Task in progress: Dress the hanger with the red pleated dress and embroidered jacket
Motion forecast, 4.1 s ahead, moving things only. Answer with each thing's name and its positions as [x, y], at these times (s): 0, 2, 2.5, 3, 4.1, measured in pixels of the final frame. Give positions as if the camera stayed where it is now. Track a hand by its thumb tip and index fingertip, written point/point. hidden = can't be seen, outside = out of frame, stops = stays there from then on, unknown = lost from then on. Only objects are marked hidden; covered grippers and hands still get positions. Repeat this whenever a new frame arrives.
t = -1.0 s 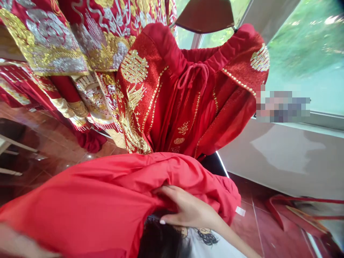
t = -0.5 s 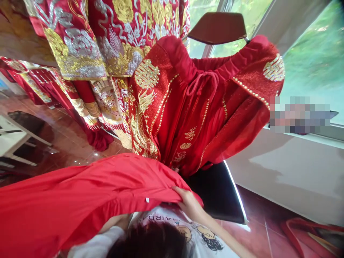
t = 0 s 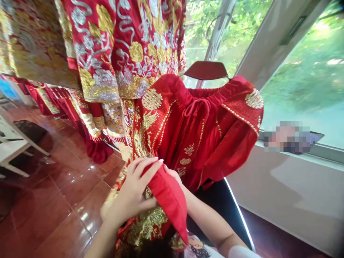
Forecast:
red jacket with gold phoenix embroidery: [156, 211] [160, 140] [166, 146] [170, 140] [163, 144]
right hand: [158, 161]/[145, 168] [169, 108]/[175, 116] [196, 65]/[187, 74] [200, 96]/[210, 105] [168, 121]/[162, 121]

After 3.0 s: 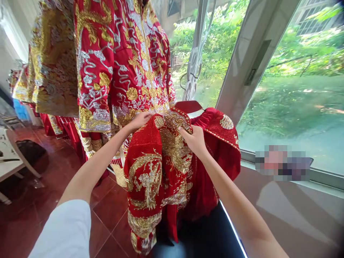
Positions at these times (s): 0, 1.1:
red jacket with gold phoenix embroidery: [157, 165] [151, 169]
left hand: [154, 112]/[153, 119] [175, 113]/[161, 122]
right hand: [179, 128]/[189, 136] [156, 147]/[151, 147]

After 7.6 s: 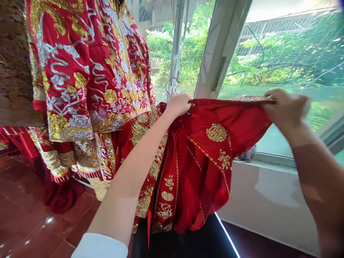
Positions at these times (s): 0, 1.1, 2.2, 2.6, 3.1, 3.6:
red jacket with gold phoenix embroidery: [139, 140] [168, 165] [174, 164] [173, 163] [175, 170] [175, 163]
left hand: [190, 103]/[188, 105] [173, 131]/[175, 132] [146, 119]/[137, 117] [164, 150]/[153, 140] [179, 146]/[172, 155] [173, 147]/[168, 150]
right hand: [251, 107]/[248, 106] [209, 132]/[207, 114] [203, 126]/[203, 120] [170, 139]/[186, 122] [179, 122]/[181, 93] [181, 110]/[179, 102]

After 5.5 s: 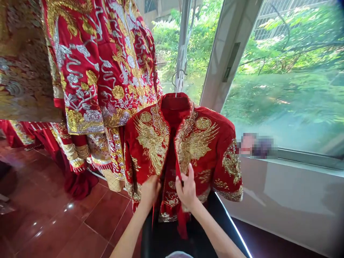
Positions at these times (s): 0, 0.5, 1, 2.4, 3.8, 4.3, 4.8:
red jacket with gold phoenix embroidery: [177, 152] [175, 148] [175, 147] [174, 142] [176, 145] stops
left hand: [156, 181]/[159, 184] [169, 171]/[170, 170] [145, 184]/[146, 187] [166, 209]/[160, 200] [170, 207]/[161, 197] [171, 210]/[168, 203] [171, 210]/[162, 202]
right hand: [179, 179]/[190, 162] [163, 164]/[168, 150] [190, 200]/[202, 199] [174, 210]/[177, 203] [174, 211]/[181, 219] [174, 209]/[180, 217] unknown

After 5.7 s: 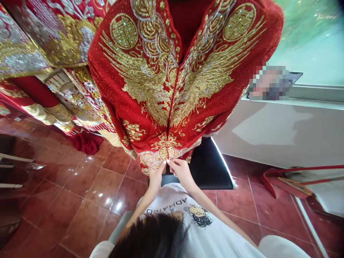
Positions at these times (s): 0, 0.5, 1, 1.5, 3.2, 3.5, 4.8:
red jacket with gold phoenix embroidery: [173, 93] [173, 95] [169, 100] [167, 107] [170, 99] [169, 93] [169, 98]
left hand: [165, 160]/[160, 155] [166, 159]/[162, 161] [164, 157]/[162, 160] [163, 155]/[162, 157] [151, 124]/[148, 125] [135, 3]/[124, 25] unknown
right hand: [167, 160]/[170, 168] [165, 158]/[166, 160] [166, 130]/[166, 131] outside outside outside/[240, 20] [171, 41]/[174, 70]

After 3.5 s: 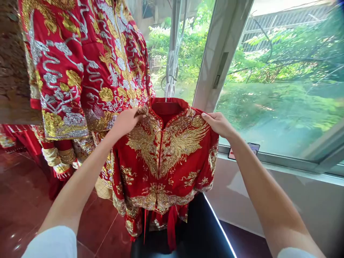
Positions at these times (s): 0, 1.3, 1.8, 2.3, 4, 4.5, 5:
red jacket with gold phoenix embroidery: [162, 154] [161, 158] [164, 159] [178, 157] hidden hidden [214, 241]
red pleated dress: [161, 221] [161, 221] [161, 221] [161, 221] [161, 221] [161, 221] [166, 178]
right hand: [200, 113]/[199, 124] [163, 131]/[165, 143] [154, 181]/[158, 195] [208, 159]/[230, 139] unknown

